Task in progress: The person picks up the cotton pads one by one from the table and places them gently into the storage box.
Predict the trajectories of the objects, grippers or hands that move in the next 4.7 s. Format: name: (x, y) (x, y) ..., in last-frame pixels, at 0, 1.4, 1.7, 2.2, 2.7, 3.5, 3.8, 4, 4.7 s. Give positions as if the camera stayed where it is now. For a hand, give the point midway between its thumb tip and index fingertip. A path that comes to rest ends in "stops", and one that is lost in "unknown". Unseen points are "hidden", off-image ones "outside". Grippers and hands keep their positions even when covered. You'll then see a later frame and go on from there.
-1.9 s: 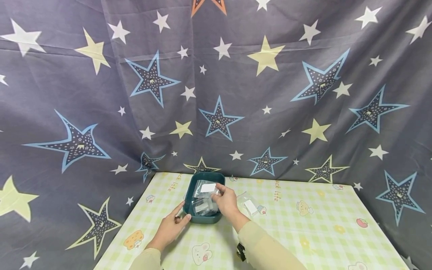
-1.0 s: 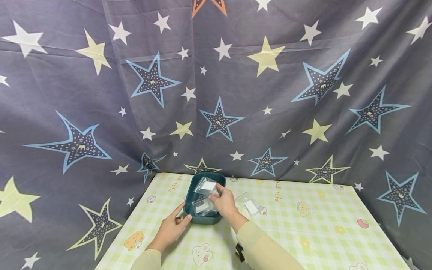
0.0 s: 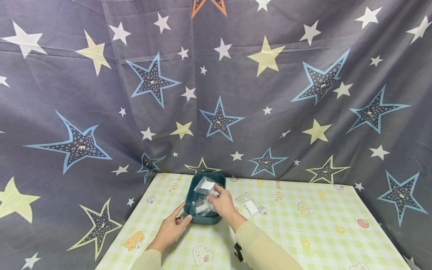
right hand: (206, 190) (206, 191) (205, 191) (206, 192) (213, 191) (245, 187) (254, 188) (258, 189) (266, 193)

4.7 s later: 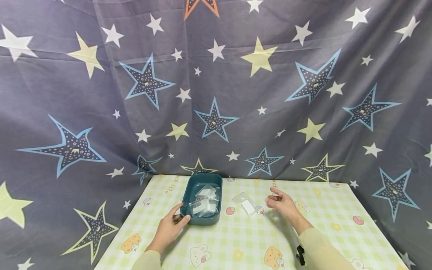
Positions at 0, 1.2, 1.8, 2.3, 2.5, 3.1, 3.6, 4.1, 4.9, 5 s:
right hand: (262, 192) (254, 196) (250, 197) (246, 199) (246, 200) (246, 202) stops

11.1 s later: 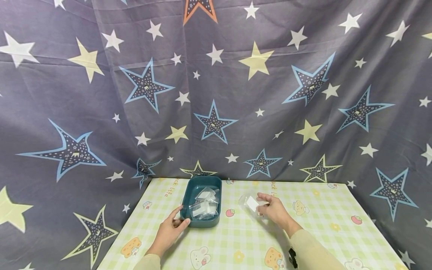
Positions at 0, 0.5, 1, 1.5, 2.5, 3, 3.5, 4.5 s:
cotton pad in clear plastic wrapper: (251, 202) (247, 198) (243, 195) (238, 194) (232, 196) (230, 197) (228, 198) (221, 201)
right hand: (251, 200) (247, 194) (244, 191) (239, 191) (232, 193) (230, 194) (228, 195) (221, 197)

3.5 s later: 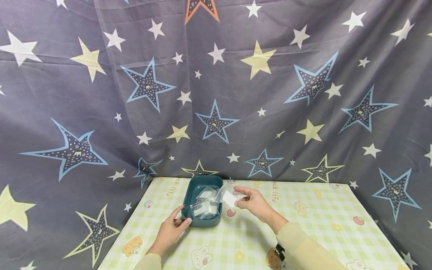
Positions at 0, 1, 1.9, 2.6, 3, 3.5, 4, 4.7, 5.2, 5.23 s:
cotton pad in clear plastic wrapper: (229, 198) (223, 200) (214, 202) (207, 203) (204, 204) (202, 206) stops
right hand: (229, 195) (222, 197) (214, 198) (205, 199) (202, 202) (200, 205) (198, 205) (203, 205) stops

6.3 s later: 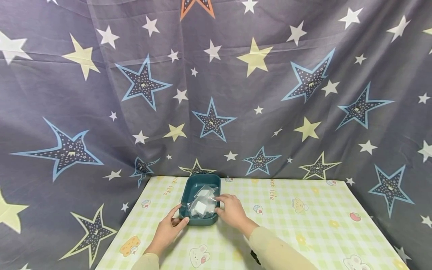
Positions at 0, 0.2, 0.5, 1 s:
right hand: (211, 202) (217, 201) (221, 201) (226, 202)

